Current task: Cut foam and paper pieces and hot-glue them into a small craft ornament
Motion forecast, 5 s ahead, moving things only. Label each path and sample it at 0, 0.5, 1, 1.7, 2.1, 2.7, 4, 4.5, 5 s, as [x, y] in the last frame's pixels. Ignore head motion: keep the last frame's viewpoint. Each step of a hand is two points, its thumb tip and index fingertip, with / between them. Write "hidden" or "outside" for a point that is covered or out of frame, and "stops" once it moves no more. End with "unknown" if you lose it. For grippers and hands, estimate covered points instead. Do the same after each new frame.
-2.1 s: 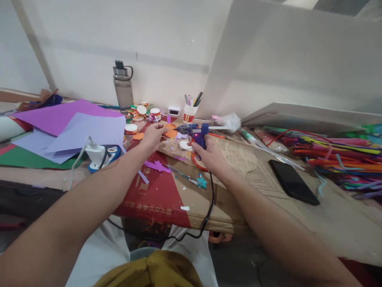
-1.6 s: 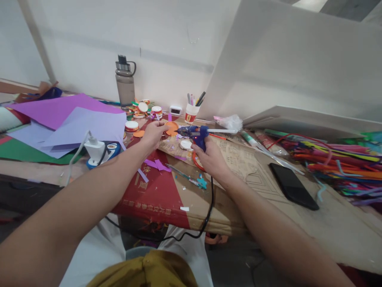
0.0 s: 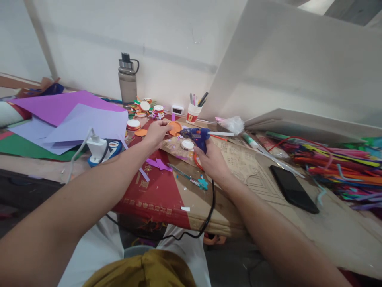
blue hot glue gun: [199, 136] [198, 136] [197, 137] [198, 135] [236, 134] hidden [229, 150] stops
orange foam circle with purple tab: [175, 128] [175, 127] [174, 127] [173, 125] [173, 127] [172, 126] [183, 132] stops
small purple paper strip: hidden hidden hidden hidden [182, 158] [182, 158] [192, 137] [189, 140] [189, 142]
left hand: [174, 127]/[172, 126] [175, 127]/[172, 126] [174, 126]/[171, 126] [173, 125]/[170, 123] [171, 126]/[168, 123] [170, 125]/[167, 123] [184, 131]/[178, 129] [186, 133]/[181, 132] [186, 132]/[181, 131]
right hand: [195, 146]/[194, 137] [195, 147]/[194, 138] [194, 147]/[193, 139] [197, 144]/[197, 137] [228, 137]/[228, 141] unknown

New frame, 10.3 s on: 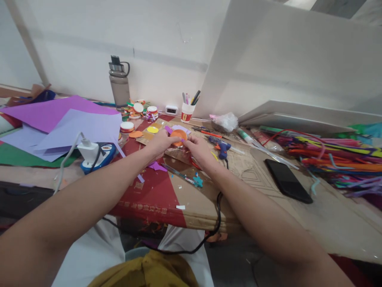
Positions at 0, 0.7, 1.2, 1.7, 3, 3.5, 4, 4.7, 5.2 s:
orange foam circle with purple tab: [178, 136] [175, 132] [178, 133] [176, 133] [174, 133] [175, 130] [170, 128] [168, 127] [175, 132]
small purple paper strip: [184, 143] [183, 140] [183, 140] [181, 140] [179, 141] [176, 140] [172, 136] [171, 135] [177, 142]
white round plastic cap: hidden [181, 144] [181, 144] [181, 144] [181, 144] [181, 144] [181, 144] [186, 137] [186, 137]
left hand: [183, 140]/[177, 138] [180, 134]/[176, 132] [181, 134]/[177, 132] [182, 137]/[178, 133] [176, 134]/[173, 131] [173, 132]/[168, 130] [169, 129]/[165, 128] [167, 129]/[163, 127] [175, 132]/[171, 130]
right hand: [182, 142]/[184, 144] [183, 138]/[184, 141] [181, 142]/[184, 146] [180, 139]/[183, 146] [182, 142]/[184, 146] [189, 137]/[189, 141] [192, 137]/[191, 137] [186, 143]/[184, 129] [185, 145]/[181, 127]

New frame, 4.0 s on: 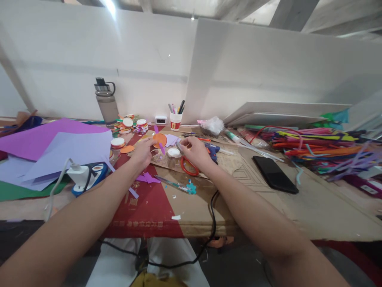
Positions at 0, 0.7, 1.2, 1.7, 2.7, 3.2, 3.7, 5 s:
orange foam circle with purple tab: [159, 140] [158, 140] [165, 144] [165, 144] [167, 146] [168, 147] [167, 146] [163, 147]
small purple paper strip: [162, 148] [161, 147] [167, 153] [169, 153] hidden hidden hidden [172, 145]
white round plastic cap: [174, 152] [176, 147] [176, 147] [179, 144] [173, 145] [173, 145] [172, 145] [163, 141]
left hand: [159, 142]/[155, 141] [157, 142]/[153, 141] [164, 144]/[161, 142] [165, 143]/[162, 143] [169, 144]/[168, 141] [170, 146]/[172, 137] [168, 146]/[172, 137] [162, 142]/[165, 136]
right hand: [182, 146]/[181, 146] [177, 153]/[174, 139] [176, 155]/[170, 138] [178, 149]/[178, 137] [177, 152]/[173, 139] [173, 151]/[173, 139] [172, 151]/[172, 139] [175, 143]/[177, 139]

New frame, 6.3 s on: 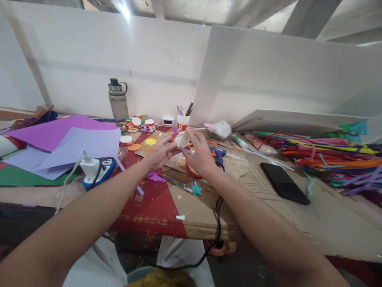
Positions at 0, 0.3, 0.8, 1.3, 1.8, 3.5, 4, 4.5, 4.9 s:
blue hot glue gun: [219, 155] [219, 155] [219, 155] [219, 155] [219, 155] hidden [216, 152] [217, 137] [209, 129]
orange foam circle with purple tab: [176, 141] [176, 141] [175, 142] hidden hidden [168, 134] stops
small purple paper strip: hidden hidden hidden hidden [183, 151] [171, 142] [172, 145] [172, 146] [169, 144]
white round plastic cap: [181, 140] [182, 140] [181, 142] [180, 142] [179, 141] [176, 163] stops
left hand: [180, 143]/[182, 136] [182, 147]/[181, 132] [181, 150]/[181, 132] [178, 142]/[182, 140] [173, 139]/[180, 139] [164, 131]/[166, 134] [164, 131]/[169, 132] [165, 133]/[168, 136] [162, 130]/[166, 135]
right hand: [182, 148]/[183, 128] [181, 149]/[182, 132] [179, 149]/[181, 134] [183, 142]/[183, 143] [191, 136]/[183, 143] [201, 144]/[204, 145] [215, 158]/[217, 156] [215, 144]/[220, 144] [202, 139]/[206, 133]

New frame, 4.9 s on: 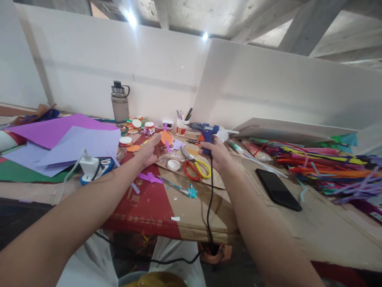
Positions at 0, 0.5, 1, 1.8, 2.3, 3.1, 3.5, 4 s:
blue hot glue gun: [207, 133] [195, 136] stops
right hand: [200, 143]/[204, 137] [191, 147]/[189, 138] [191, 146]/[190, 133] stops

